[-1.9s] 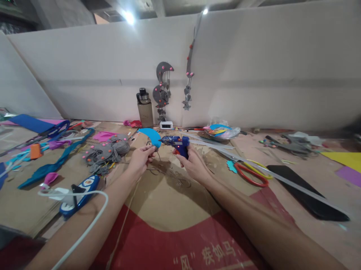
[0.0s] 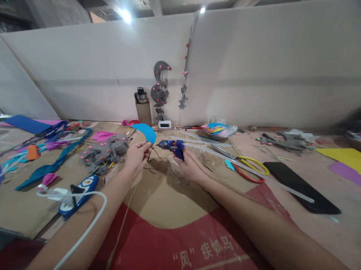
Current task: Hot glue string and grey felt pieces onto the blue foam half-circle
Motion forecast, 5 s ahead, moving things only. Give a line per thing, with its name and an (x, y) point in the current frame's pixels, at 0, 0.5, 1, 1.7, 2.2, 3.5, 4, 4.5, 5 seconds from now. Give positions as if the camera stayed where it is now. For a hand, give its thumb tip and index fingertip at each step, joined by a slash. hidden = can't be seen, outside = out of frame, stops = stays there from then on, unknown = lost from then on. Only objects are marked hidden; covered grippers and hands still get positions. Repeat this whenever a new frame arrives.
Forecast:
blue foam crescent with grey felt: (147, 131) (149, 130) (152, 129) (151, 130) (155, 131) (169, 135) (169, 134) (148, 128) (152, 128)
blue hot glue gun: (174, 146) (182, 150) (190, 154) (190, 154) (190, 154) (190, 154) (190, 154) (190, 154) (184, 149)
thin brown string: (160, 158) (162, 166) (165, 168) (170, 169) (170, 169) (170, 168) (168, 164) (165, 167) (161, 171)
left hand: (153, 143)/(150, 144) (154, 143)/(152, 144) (155, 143)/(154, 142) (159, 143)/(157, 144) (158, 143)/(156, 144) (161, 144)/(160, 143) (158, 143)/(158, 144) (142, 137)/(141, 138) (145, 137)/(143, 140)
right hand: (175, 156)/(175, 151) (184, 150)/(189, 152) (155, 145)/(158, 143) (163, 142)/(164, 143) (163, 142)/(164, 145) (164, 143)/(163, 145) (162, 144)/(161, 148) (165, 150)/(167, 156) (188, 156)/(189, 155)

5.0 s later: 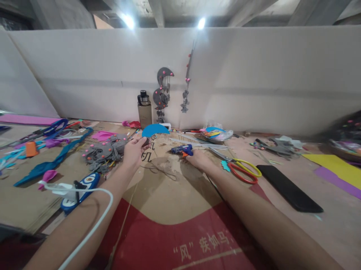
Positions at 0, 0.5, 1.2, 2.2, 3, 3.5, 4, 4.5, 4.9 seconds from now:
blue foam crescent with grey felt: (155, 129) (158, 134) (163, 137) (161, 136) (160, 133) (165, 135) stops
blue hot glue gun: (184, 150) (188, 134) (176, 144) (176, 144) (182, 151) (190, 156) stops
thin brown string: (161, 170) (159, 163) (160, 158) (159, 159) (158, 166) (162, 166) stops
left hand: (147, 137)/(146, 139) (152, 140)/(150, 143) (160, 144)/(157, 147) (157, 142)/(154, 145) (152, 138)/(152, 140) stops
right hand: (187, 157)/(188, 157) (183, 145)/(185, 137) (176, 154)/(176, 148) (178, 154)/(178, 149) (182, 152)/(185, 152) (160, 141)/(161, 143) stops

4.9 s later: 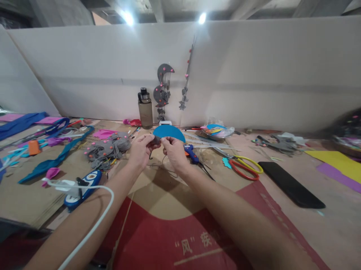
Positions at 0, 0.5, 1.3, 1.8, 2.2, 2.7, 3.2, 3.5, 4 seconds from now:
blue foam crescent with grey felt: (169, 131) (170, 132) (170, 129) (176, 129) (168, 134) (151, 129) (153, 129) (152, 128) (145, 128)
blue hot glue gun: (191, 153) (191, 153) (191, 153) (191, 153) (191, 153) (191, 153) (191, 153) (191, 153) (183, 149)
left hand: (155, 137)/(154, 138) (154, 137)/(154, 138) (155, 136)/(154, 138) (161, 139)/(158, 139) (164, 144)/(162, 143) (162, 140)/(157, 142) (161, 140)/(158, 140) (162, 141)/(157, 141) (155, 139)/(149, 140)
right hand: (162, 138)/(162, 142) (162, 139)/(162, 142) (161, 138)/(163, 143) (169, 137)/(169, 140) (164, 141)/(163, 145) (165, 140)/(168, 139) (165, 140)/(165, 141) (165, 141)/(165, 144) (185, 150)/(189, 148)

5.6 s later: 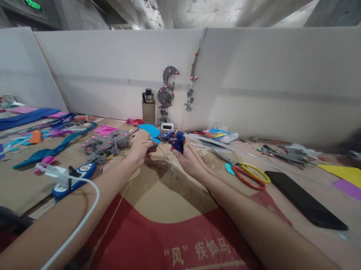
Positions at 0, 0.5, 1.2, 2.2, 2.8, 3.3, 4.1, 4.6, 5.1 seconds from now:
blue foam crescent with grey felt: (151, 130) (153, 131) (149, 129) (155, 125) (158, 127) (160, 127) (163, 131) (172, 137) (173, 136)
blue hot glue gun: (175, 140) (174, 141) (174, 142) (179, 149) (196, 155) stops
thin brown string: (165, 161) (165, 161) (164, 161) (162, 158) (168, 163) (169, 163) (170, 166) stops
left hand: (158, 143)/(156, 144) (159, 143)/(156, 145) (156, 141)/(153, 142) (160, 138)/(158, 140) (164, 140)/(163, 142) (167, 141)/(165, 141) (169, 147)/(165, 143) (164, 142)/(162, 143) (164, 140)/(162, 141)
right hand: (173, 148)/(174, 139) (173, 150)/(173, 143) (174, 150)/(174, 144) (179, 146)/(181, 144) (170, 139)/(171, 143) (171, 140)/(171, 142) (171, 141)/(170, 145) (170, 143)/(172, 144) unknown

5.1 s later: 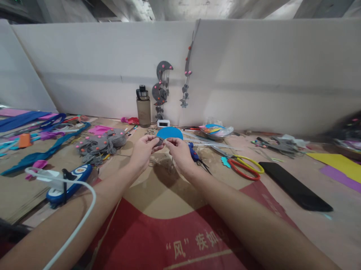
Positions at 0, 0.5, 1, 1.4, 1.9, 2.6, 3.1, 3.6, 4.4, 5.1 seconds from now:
blue foam crescent with grey felt: (170, 133) (170, 132) (152, 125) (158, 129) (159, 134) (158, 136) (157, 134) (157, 132) (157, 128) (165, 131)
blue hot glue gun: (192, 151) (192, 151) (192, 151) (184, 146) (181, 127) (172, 138) (172, 138) (172, 138) (187, 140) (193, 149)
thin brown string: (170, 162) (171, 161) (157, 161) (157, 157) (155, 157) (160, 155) (159, 156) (159, 156) (158, 156) (161, 159)
left hand: (161, 138)/(158, 139) (162, 139)/(162, 139) (145, 133)/(145, 133) (149, 135)/(149, 137) (150, 138)/(150, 140) (156, 140)/(155, 143) (155, 139)/(154, 142) (153, 138)/(151, 139) (149, 133)/(149, 135) (155, 135)/(156, 136)

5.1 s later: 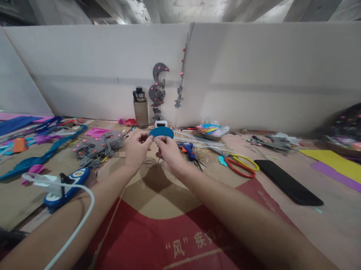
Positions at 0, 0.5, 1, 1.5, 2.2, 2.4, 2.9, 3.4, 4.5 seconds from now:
blue foam crescent with grey felt: (162, 132) (167, 132) (166, 132) (168, 131) (155, 129) (153, 127) (155, 125) (151, 127) (144, 125)
blue hot glue gun: (188, 149) (188, 149) (188, 149) (188, 149) (188, 149) (188, 149) (188, 149) (188, 149) (183, 144)
left hand: (153, 137)/(153, 137) (156, 137)/(157, 138) (154, 136)/(154, 138) (155, 138)/(156, 138) (160, 140)/(161, 141) (160, 139)/(160, 141) (160, 138)/(159, 139) (159, 138)/(156, 139) (150, 138)/(150, 139)
right hand: (155, 138)/(156, 139) (164, 136)/(162, 140) (162, 138)/(161, 140) (160, 138)/(159, 142) (162, 139)/(162, 138) (165, 137)/(165, 137) (165, 138)/(164, 143) (162, 139)/(159, 143) (187, 151)/(188, 152)

